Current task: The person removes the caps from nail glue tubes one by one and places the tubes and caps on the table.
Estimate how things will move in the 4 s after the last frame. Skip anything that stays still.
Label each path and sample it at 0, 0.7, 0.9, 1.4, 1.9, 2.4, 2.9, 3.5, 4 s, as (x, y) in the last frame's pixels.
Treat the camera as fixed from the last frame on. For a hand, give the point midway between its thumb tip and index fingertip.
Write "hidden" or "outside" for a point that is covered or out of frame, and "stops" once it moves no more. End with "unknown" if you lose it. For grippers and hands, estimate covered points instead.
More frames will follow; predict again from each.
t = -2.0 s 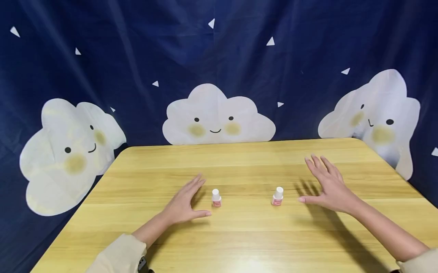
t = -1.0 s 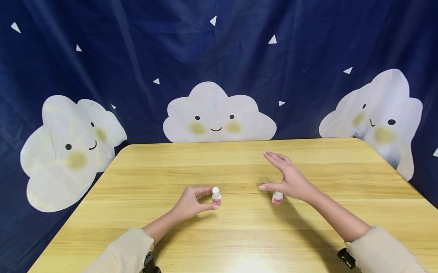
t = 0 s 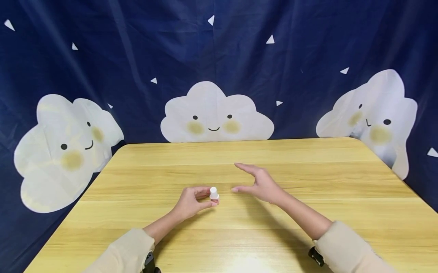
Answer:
right hand: (232, 177) (216, 186) (213, 188) (210, 192) stops

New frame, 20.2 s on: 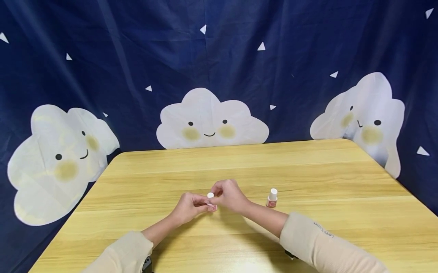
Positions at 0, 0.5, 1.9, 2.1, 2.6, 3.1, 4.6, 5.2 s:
white glue cap with brush: (211, 196) (210, 197) (211, 196) (210, 196) (210, 195) (210, 195) (216, 194) (222, 196)
right hand: (207, 200) (206, 201) (207, 201) (207, 200) (206, 199) (207, 199) (221, 195) (224, 198)

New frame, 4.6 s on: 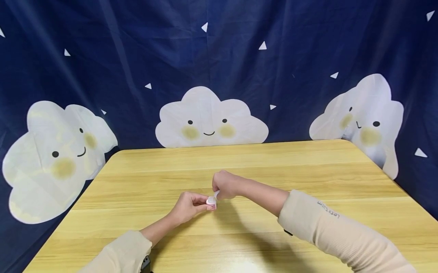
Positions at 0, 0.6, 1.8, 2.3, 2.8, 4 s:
white glue cap with brush: (216, 193) (222, 195) (226, 198) (226, 199) (226, 201) (227, 203)
right hand: (221, 195) (224, 198) (223, 201) (224, 204) (223, 206) (224, 207)

